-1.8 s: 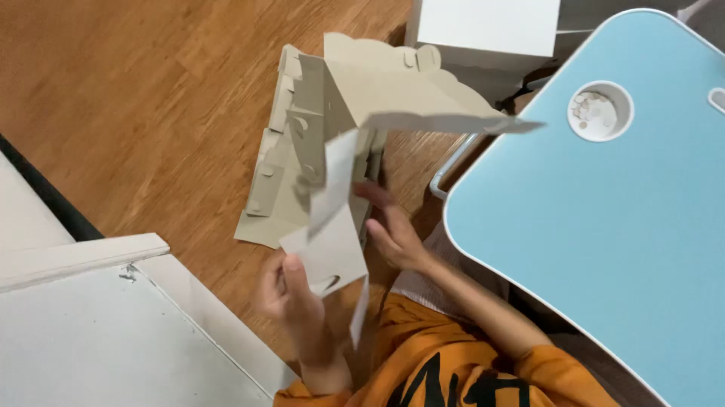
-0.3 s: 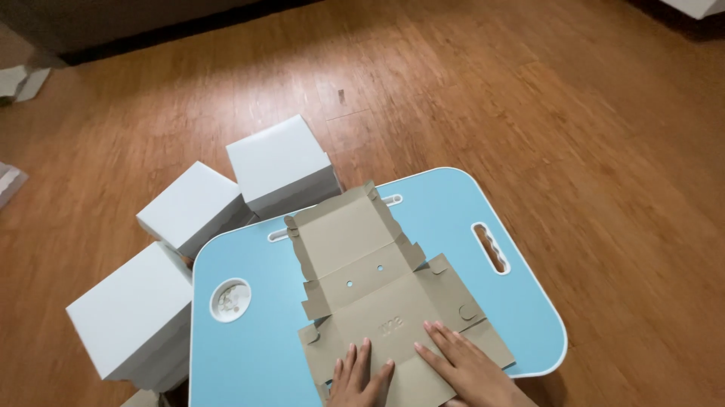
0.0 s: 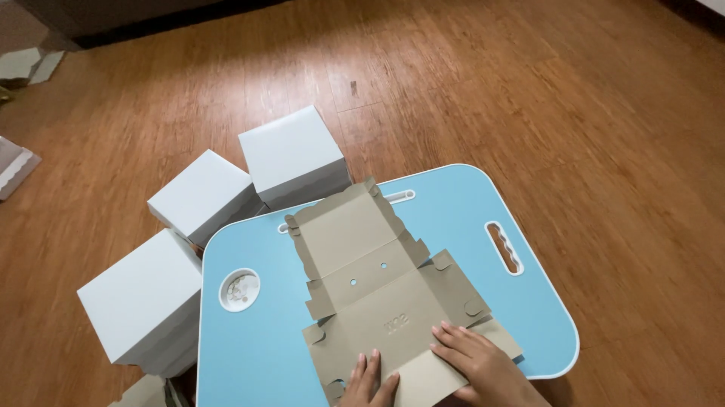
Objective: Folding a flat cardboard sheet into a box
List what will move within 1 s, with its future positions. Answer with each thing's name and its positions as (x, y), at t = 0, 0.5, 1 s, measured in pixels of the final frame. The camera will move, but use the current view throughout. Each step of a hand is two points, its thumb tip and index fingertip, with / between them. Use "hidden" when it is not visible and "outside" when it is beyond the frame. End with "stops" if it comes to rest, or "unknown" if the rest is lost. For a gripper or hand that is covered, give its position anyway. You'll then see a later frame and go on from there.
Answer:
white and brown cardboard box blank: (383, 298) (411, 269) (415, 251)
left hand: (394, 398)/(397, 374) (377, 343)/(378, 328) (388, 312)/(382, 279)
right hand: (449, 384)/(432, 347) (466, 309)/(470, 292) (439, 295)/(439, 263)

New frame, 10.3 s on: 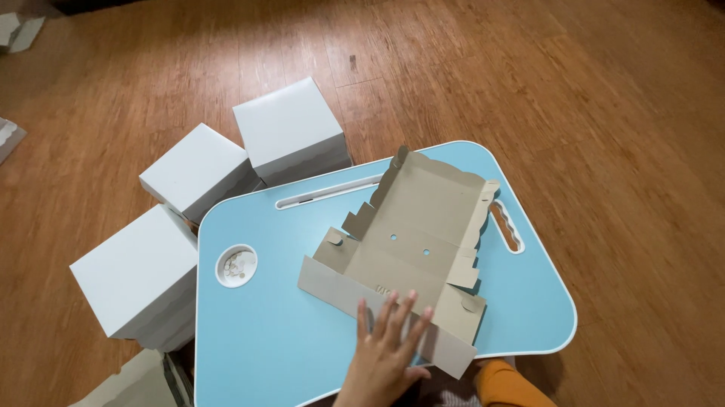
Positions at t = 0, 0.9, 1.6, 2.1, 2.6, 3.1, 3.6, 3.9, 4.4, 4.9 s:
white and brown cardboard box blank: (408, 254) (387, 265) (372, 250) (376, 265) (376, 262) (364, 235) (362, 229) (368, 234) stops
left hand: (431, 378)/(428, 308) (390, 399)/(390, 348) (367, 303)/(367, 272) (324, 283)/(320, 257) (304, 271)/(322, 262) (306, 268)/(303, 256) (333, 274)/(334, 241) (369, 261)/(349, 231) (400, 276)/(363, 230) (400, 275)/(354, 235)
right hand: (382, 350)/(369, 332) outside/(433, 386) (402, 315)/(400, 271) (403, 339)/(396, 309) (398, 329)/(406, 318) (382, 206)/(394, 210) (372, 221)/(376, 214) (368, 256)/(360, 228) (380, 259)/(375, 224) (388, 240)/(376, 214)

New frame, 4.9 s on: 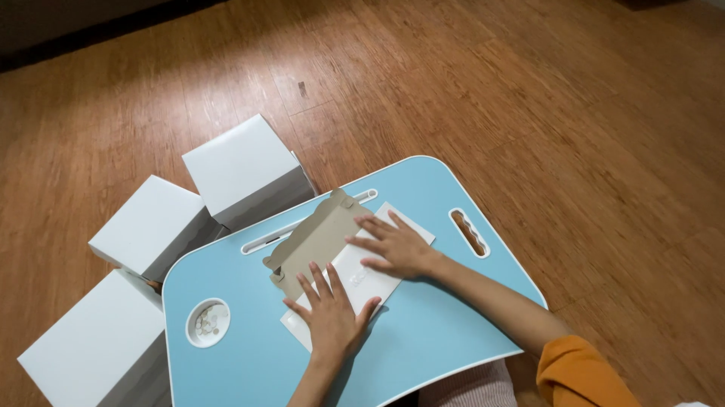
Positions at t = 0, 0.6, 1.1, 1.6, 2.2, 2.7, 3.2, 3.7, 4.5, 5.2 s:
white and brown cardboard box blank: (343, 258) (350, 256) (336, 253) (333, 281) (332, 288) (339, 291) (348, 275) (346, 262) (346, 257) (349, 256)
left hand: (379, 296)/(327, 265) (366, 281)/(331, 260) (384, 311)/(350, 267) (311, 287)/(270, 273) (283, 296)/(284, 291) (286, 328)/(300, 307) (308, 291)/(280, 266) (382, 320)/(352, 272) (392, 328)/(364, 278) (394, 328)/(366, 277)
right hand: (360, 265)/(344, 241) (359, 312)/(337, 275) (365, 263)/(350, 246) (351, 319)/(339, 264) (355, 321)/(343, 259) (361, 296)/(344, 296) (359, 346)/(329, 292) (357, 297)/(338, 273) (338, 304)/(315, 273) (338, 306)/(315, 273)

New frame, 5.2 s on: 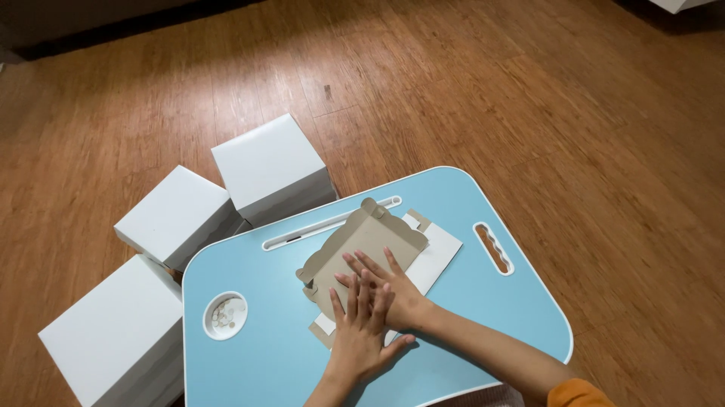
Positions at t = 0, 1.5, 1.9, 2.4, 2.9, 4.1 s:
white and brown cardboard box blank: (372, 260) (366, 267) (371, 261) (383, 284) (395, 299) (394, 297)
left hand: (414, 337)/(389, 283) (410, 335)/(383, 283) (411, 339)/(382, 285) (396, 327)/(366, 278) (383, 310)/(361, 276) (368, 304)/(349, 269)
right hand: (356, 310)/(337, 275) (390, 244)/(383, 214) (357, 307)/(339, 272) (384, 262)/(375, 244) (378, 265)/(378, 238) (366, 296)/(348, 267)

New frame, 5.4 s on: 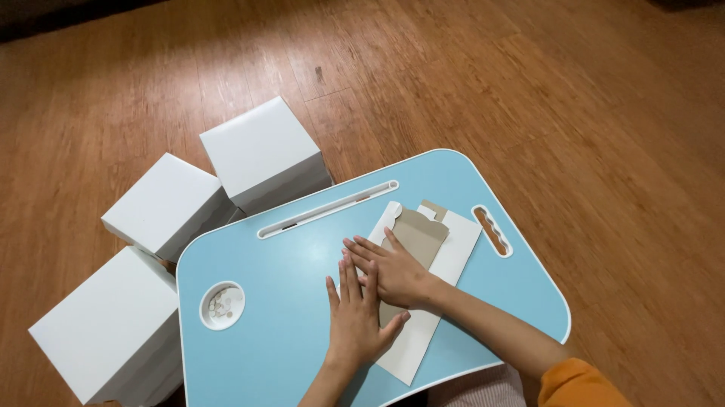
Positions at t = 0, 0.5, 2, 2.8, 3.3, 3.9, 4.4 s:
white and brown cardboard box blank: (410, 280) (409, 285) (365, 266) (344, 287) (338, 287) stops
left hand: (407, 311)/(372, 259) (409, 312)/(376, 262) (363, 292)/(379, 267) (363, 288)/(357, 247) (390, 313)/(375, 266) (389, 321)/(374, 268) (382, 301)/(374, 271)
right hand: (356, 278)/(343, 252) (360, 255)/(346, 234) (363, 351)/(377, 339) (427, 350)/(423, 321) (449, 356)/(418, 314) (385, 270)/(384, 265) (385, 276)/(377, 263)

